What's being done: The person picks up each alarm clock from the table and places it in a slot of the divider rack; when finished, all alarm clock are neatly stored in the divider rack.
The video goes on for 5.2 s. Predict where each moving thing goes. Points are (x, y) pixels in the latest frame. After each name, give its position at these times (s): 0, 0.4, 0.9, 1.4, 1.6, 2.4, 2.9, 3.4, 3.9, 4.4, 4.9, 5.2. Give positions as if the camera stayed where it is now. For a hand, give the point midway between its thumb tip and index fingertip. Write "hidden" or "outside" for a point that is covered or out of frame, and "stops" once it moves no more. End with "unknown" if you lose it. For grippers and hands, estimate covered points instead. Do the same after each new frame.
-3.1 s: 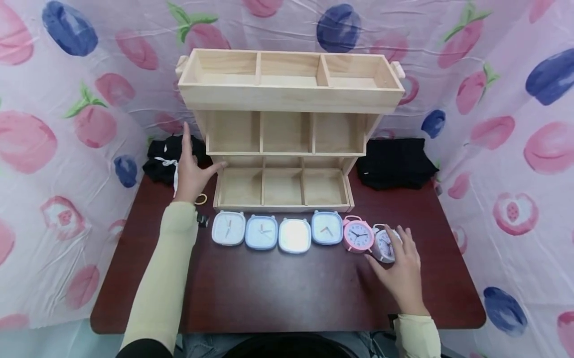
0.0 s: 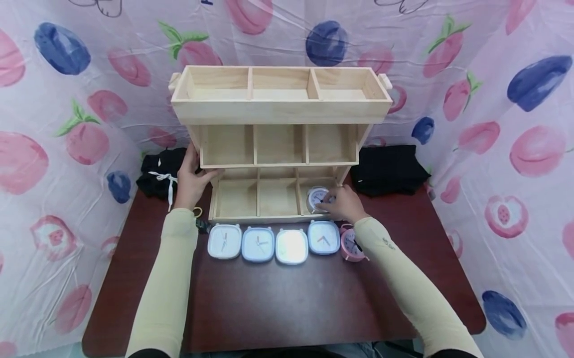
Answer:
round pink alarm clock: (354, 244) (354, 244) (355, 242) (354, 244) (355, 244) (361, 244) (348, 219) (293, 199) (278, 201) stops
right hand: (327, 205) (343, 218) (356, 249) (355, 251) (356, 251) (365, 252) (352, 228) (299, 204) (281, 205) (284, 206) (315, 223) (328, 238)

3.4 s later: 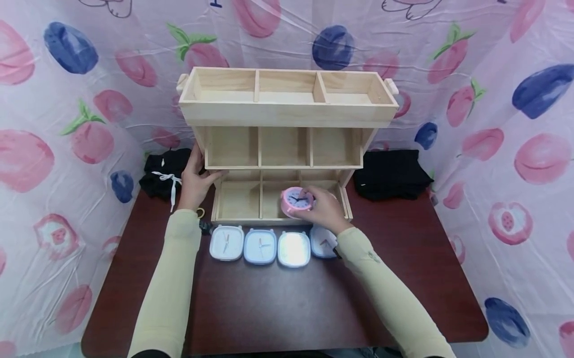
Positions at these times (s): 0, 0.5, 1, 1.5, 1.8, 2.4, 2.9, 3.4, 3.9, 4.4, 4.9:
round pink alarm clock: (297, 201) (281, 203) stops
square blue alarm clock: (326, 243) (326, 243) (326, 243) (326, 243) (326, 241) (326, 241) (327, 241) (331, 246) (308, 224) (244, 199) (237, 204)
right hand: (302, 206) (284, 207) (287, 208) (318, 226) (330, 241) (329, 245) (331, 241) (336, 246) (313, 224) (249, 204) (240, 208)

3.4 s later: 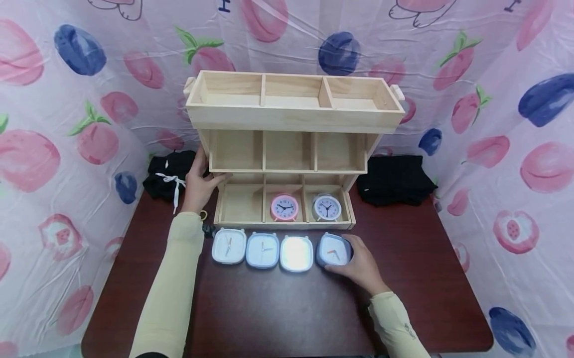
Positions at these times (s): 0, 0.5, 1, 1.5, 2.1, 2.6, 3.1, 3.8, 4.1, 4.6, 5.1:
square blue alarm clock: (334, 251) (312, 229) (247, 202) (240, 207) stops
square white alarm clock: (297, 254) (297, 254) (297, 254) (297, 254) (297, 254) (297, 254) (297, 254) (297, 254) (303, 250) (344, 172) (342, 151)
right hand: (339, 251) (316, 228) (252, 207) (243, 211) (254, 213) (296, 238) (306, 255) (304, 257) (313, 258) (352, 186) (347, 159)

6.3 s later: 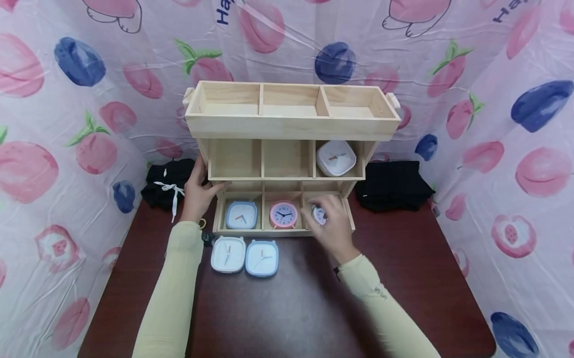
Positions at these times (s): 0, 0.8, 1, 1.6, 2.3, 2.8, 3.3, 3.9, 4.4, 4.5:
square blue alarm clock: (262, 259) (261, 257) (261, 257) (271, 259) (294, 165) (288, 157) stops
right hand: (310, 206) (266, 259) (267, 262) (276, 265) (300, 179) (290, 166) (290, 168) (261, 218) (233, 257) (232, 256)

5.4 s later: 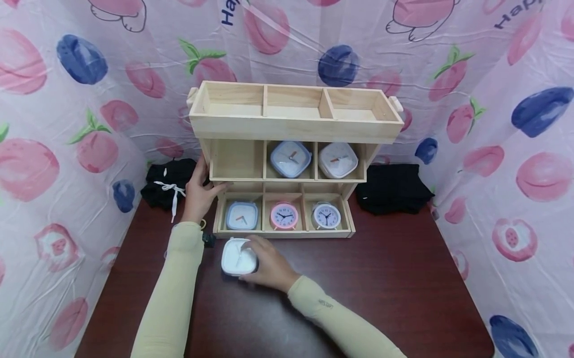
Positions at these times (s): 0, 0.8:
square white alarm clock: (239, 258) (239, 161)
right hand: (247, 263) (247, 175)

